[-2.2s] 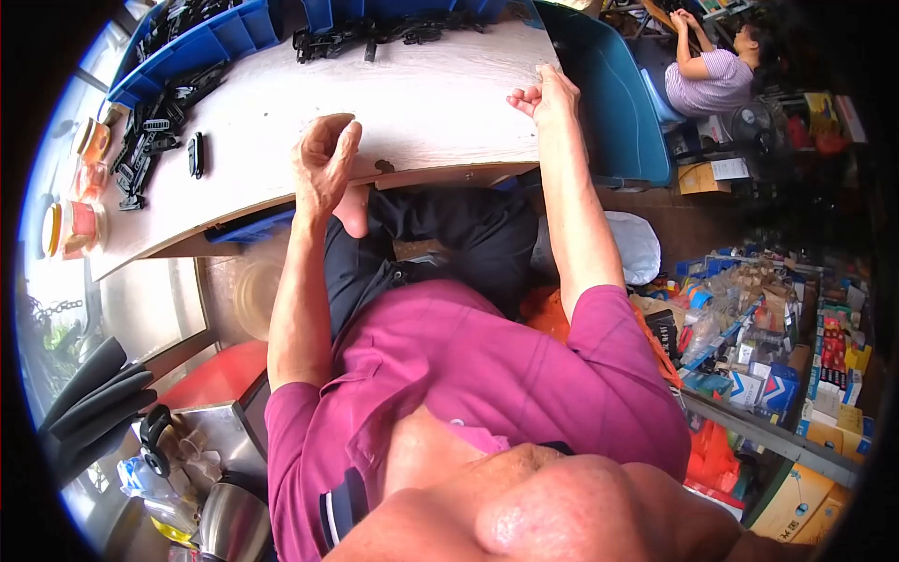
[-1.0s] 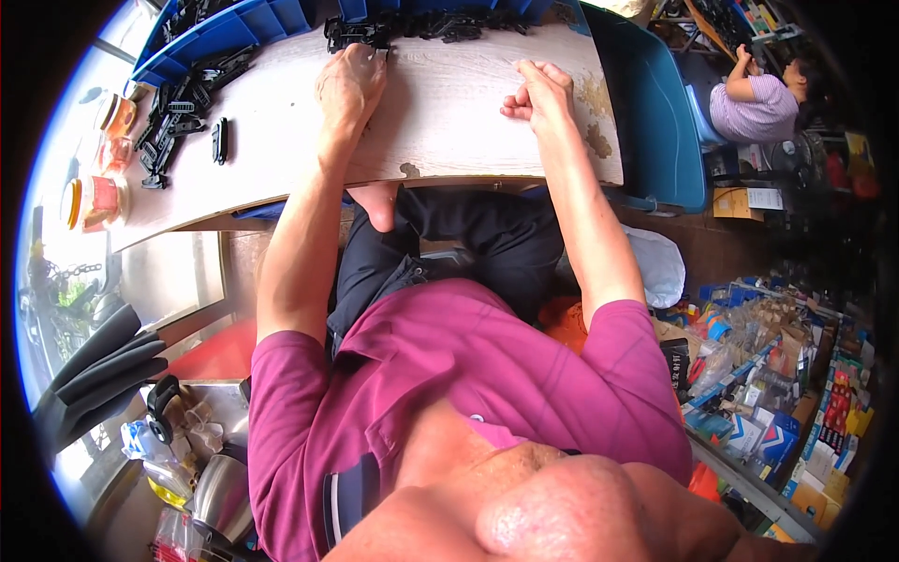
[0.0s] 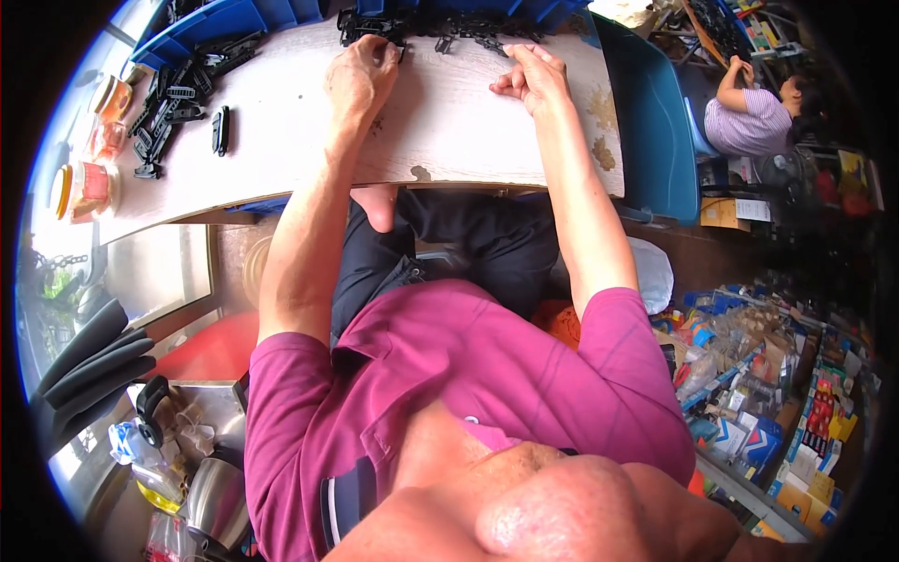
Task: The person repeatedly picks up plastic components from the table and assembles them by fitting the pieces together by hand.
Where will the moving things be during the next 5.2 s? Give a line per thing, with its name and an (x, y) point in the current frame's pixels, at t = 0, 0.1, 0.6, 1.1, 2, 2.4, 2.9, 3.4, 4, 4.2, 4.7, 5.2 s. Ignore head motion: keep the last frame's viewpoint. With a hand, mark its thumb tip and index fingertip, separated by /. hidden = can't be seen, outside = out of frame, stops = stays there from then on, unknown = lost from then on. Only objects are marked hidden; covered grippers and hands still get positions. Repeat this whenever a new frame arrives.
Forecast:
long black plastic body: (221, 131) (221, 131) (221, 131) (221, 131) (221, 131) (221, 131) (221, 131) (253, 118) (269, 89) (272, 92) (402, 109) (418, 114)
small black plastic clip: (493, 46) (497, 53) (492, 82) (479, 75) (482, 75) (482, 86) (481, 95) (484, 96) (484, 94) (485, 97) (444, 99) (445, 107)
small black plastic clip: hidden (486, 46) (482, 69) (482, 58) (471, 75) (467, 84) (462, 91) stops
left hand: (393, 45)/(386, 45) (392, 43)/(385, 44) (469, 83)/(469, 67) (476, 69)/(470, 64) (456, 71)/(457, 67) (456, 74)/(452, 63) (356, 102)/(355, 69) (241, 117)/(243, 100) (271, 100)/(263, 87) (276, 103)/(267, 94) (404, 118)/(401, 103) (420, 125)/(419, 108)
right hand: (505, 50)/(509, 53) (510, 56)/(513, 59) (506, 81)/(500, 89) (484, 82)/(481, 95) (495, 76)/(491, 86) (486, 71)/(490, 85) (492, 86)/(493, 91) (500, 86)/(500, 97) (502, 84)/(503, 97) (502, 86)/(506, 100) (463, 88)/(469, 105) (453, 97)/(456, 105)

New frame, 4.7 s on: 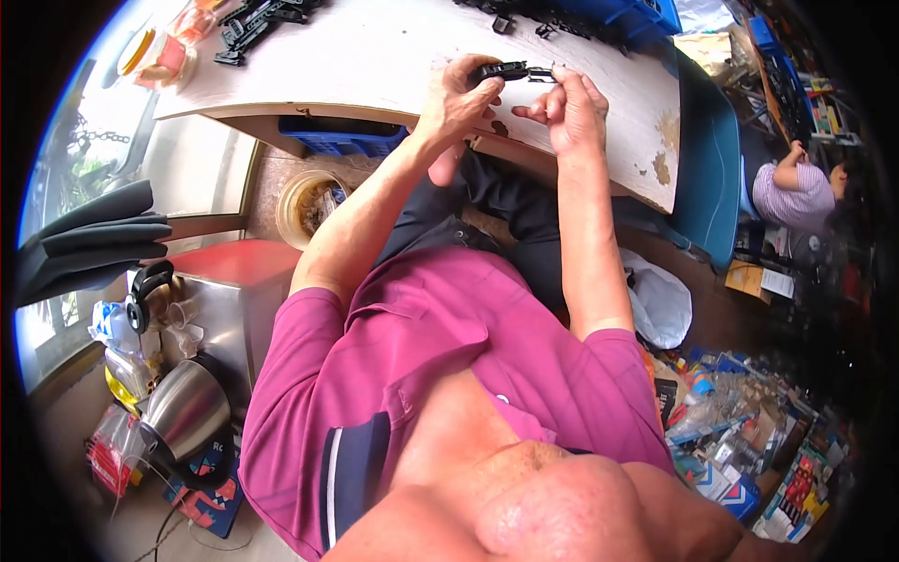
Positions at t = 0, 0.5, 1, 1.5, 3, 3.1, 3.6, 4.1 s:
long black plastic body: (497, 72) (510, 81) (510, 83) (501, 83) (477, 51) (476, 50) (490, 66) (497, 76)
small black plastic clip: (539, 74) (538, 81) (535, 83) hidden (498, 74) (498, 73) (515, 69) (516, 78)
left hand: (498, 80)/(497, 67) (511, 91)/(512, 77) (508, 94)/(511, 77) (516, 84)/(516, 77) (487, 62)/(479, 46) (486, 60)/(478, 45) (486, 77)/(486, 57) (500, 86)/(498, 67)
right hand: (559, 70)/(560, 85) (548, 74)/(548, 82) (542, 74)/(543, 84) (526, 76)/(532, 84) (508, 64)/(503, 78) (506, 64)/(503, 76) (519, 53)/(522, 68) (519, 61)/(520, 78)

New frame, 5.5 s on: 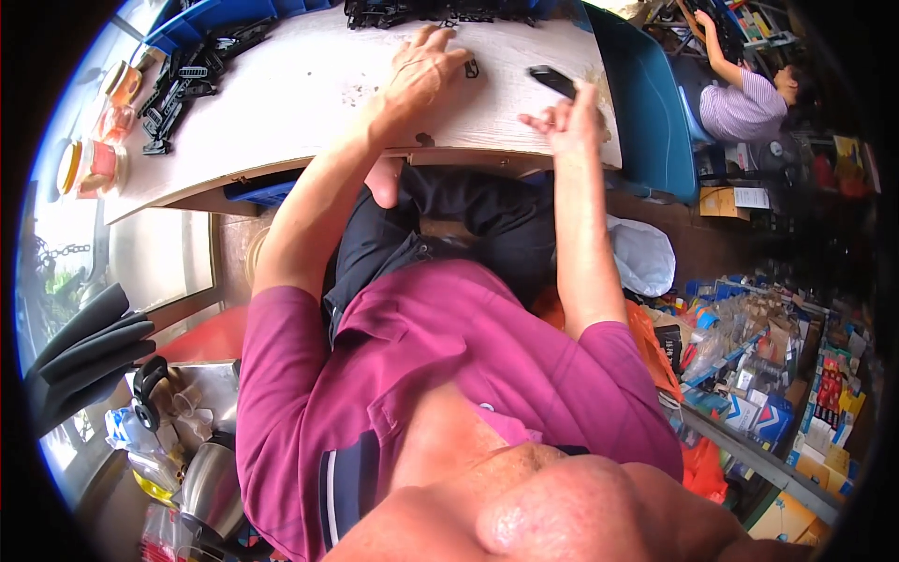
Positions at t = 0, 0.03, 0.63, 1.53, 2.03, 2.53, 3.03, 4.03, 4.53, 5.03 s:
long black plastic body: hidden hidden hidden (235, 83) (250, 91) (443, 88) (448, 94) (389, 76) (396, 78) (375, 66)
small black plastic clip: (471, 67) (471, 67) (498, 83) (486, 92) (491, 93) (472, 80) (468, 91) hidden hidden hidden
black plastic lever piece: hidden hidden hidden hidden hidden hidden hidden hidden (418, 14) (428, 30)
left hand: (459, 68)/(473, 48) (460, 69)/(471, 51) (490, 75)/(492, 88) (242, 87)/(234, 76) (260, 98)/(246, 91) (444, 100)/(442, 85) (444, 108)/(446, 90) (398, 75)/(391, 68) (407, 86)/(397, 72) (385, 69)/(377, 58)
right hand: (572, 84)/(561, 103) (588, 85)/(578, 106) (512, 80)/(510, 80) (503, 84)/(505, 91) (508, 85)/(507, 95) (486, 71)/(488, 85) (476, 81)/(480, 89) (432, 26)/(449, 37) (412, 10)/(436, 12) (434, 36)/(444, 45)

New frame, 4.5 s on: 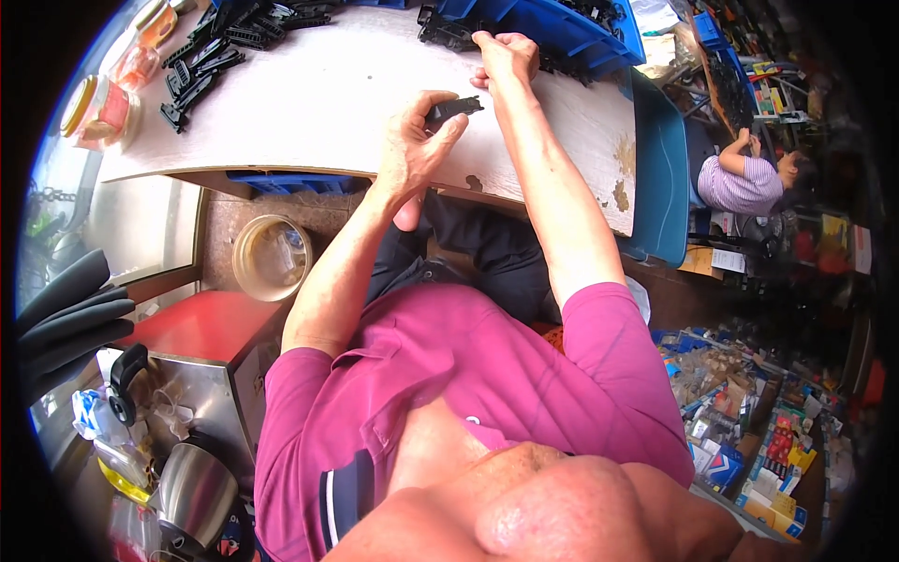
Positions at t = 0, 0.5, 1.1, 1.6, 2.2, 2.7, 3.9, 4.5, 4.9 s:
long black plastic body: (452, 110) (435, 92) (451, 91) (466, 119) (473, 131) (477, 136) (524, 129) (655, 166) hidden
small black plastic clip: (512, 68) (512, 68) (512, 68) (512, 68) (512, 68) (512, 68) (512, 68) (522, 71) (532, 127)
black plastic lever piece: (478, 41) (491, 66) (478, 109) (494, 109) (491, 118) (492, 118) hidden hidden hidden
left hand: (463, 122)/(454, 103) (446, 99)/(437, 83) (463, 98)/(454, 84) (465, 128)/(466, 117) (466, 138)/(466, 133) (474, 129)/(472, 133) (515, 99)/(507, 97) (513, 82)/(509, 78) (529, 115)/(527, 125)
right hand: (475, 36)/(494, 43) (496, 74)/(501, 85) (475, 119)/(471, 118) (508, 113)/(500, 112) (500, 124)/(495, 119) (496, 127)/(492, 121) (556, 126)/(536, 143) (633, 145)/(622, 146) (545, 125)/(542, 125)

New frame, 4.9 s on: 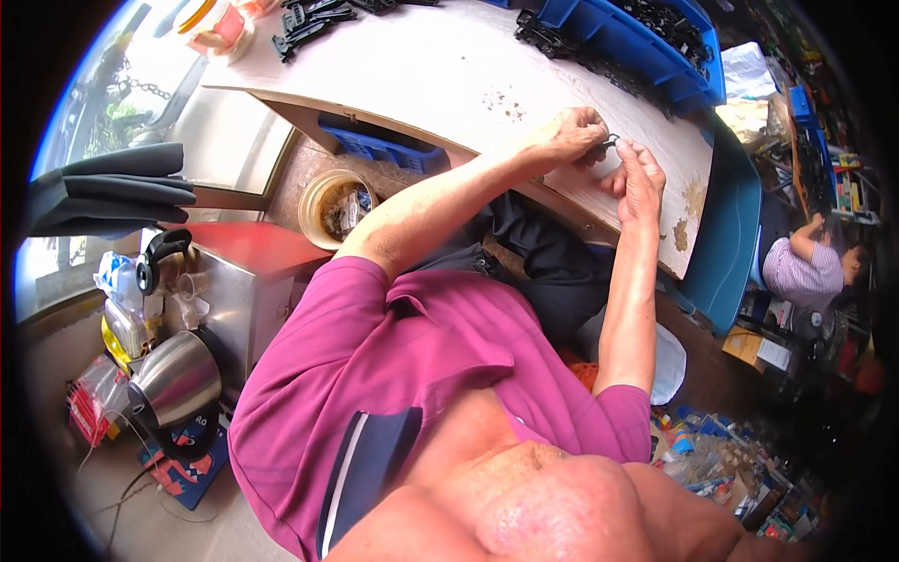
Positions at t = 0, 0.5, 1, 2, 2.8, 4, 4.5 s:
long black plastic body: hidden hidden (390, 37) (494, 73) (567, 129) (552, 132) (530, 104)
small black plastic clip: (608, 142) (583, 148) (579, 145) (586, 150) (597, 142) hidden hidden
left hand: (606, 129)/(604, 139) (475, 68)/(471, 53) (394, 49)/(387, 30) (484, 89)/(487, 65) (562, 142)/(564, 125) (556, 129)/(555, 128) (537, 112)/(531, 97)
right hand: (620, 143)/(618, 143) (595, 145)/(595, 148) (596, 142)/(600, 153) (603, 148)/(603, 158) (614, 144)/(609, 150) (574, 129)/(580, 141) (572, 75)/(580, 71)

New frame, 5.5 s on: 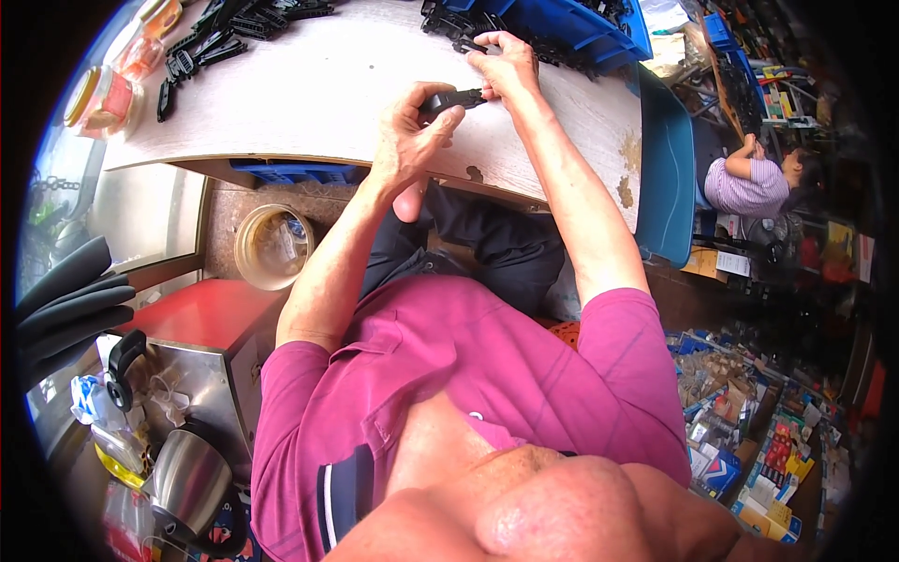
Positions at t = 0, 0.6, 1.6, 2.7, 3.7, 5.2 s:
long black plastic body: (452, 101) (450, 85) (446, 94) (461, 121) (481, 118) hidden
black plastic lever piece: (471, 46) (468, 104) (498, 93) (485, 113) hidden hidden
left hand: (460, 112)/(454, 95) (454, 95)/(446, 76) (450, 102)/(444, 88) (460, 128)/(457, 119) (468, 98)/(476, 112) (484, 126)/(481, 124)
right hand: (469, 55)/(477, 46) (469, 98)/(466, 101) (502, 104)/(496, 92) (487, 124)/(483, 112) (505, 104)/(488, 129) (594, 75)/(593, 81)

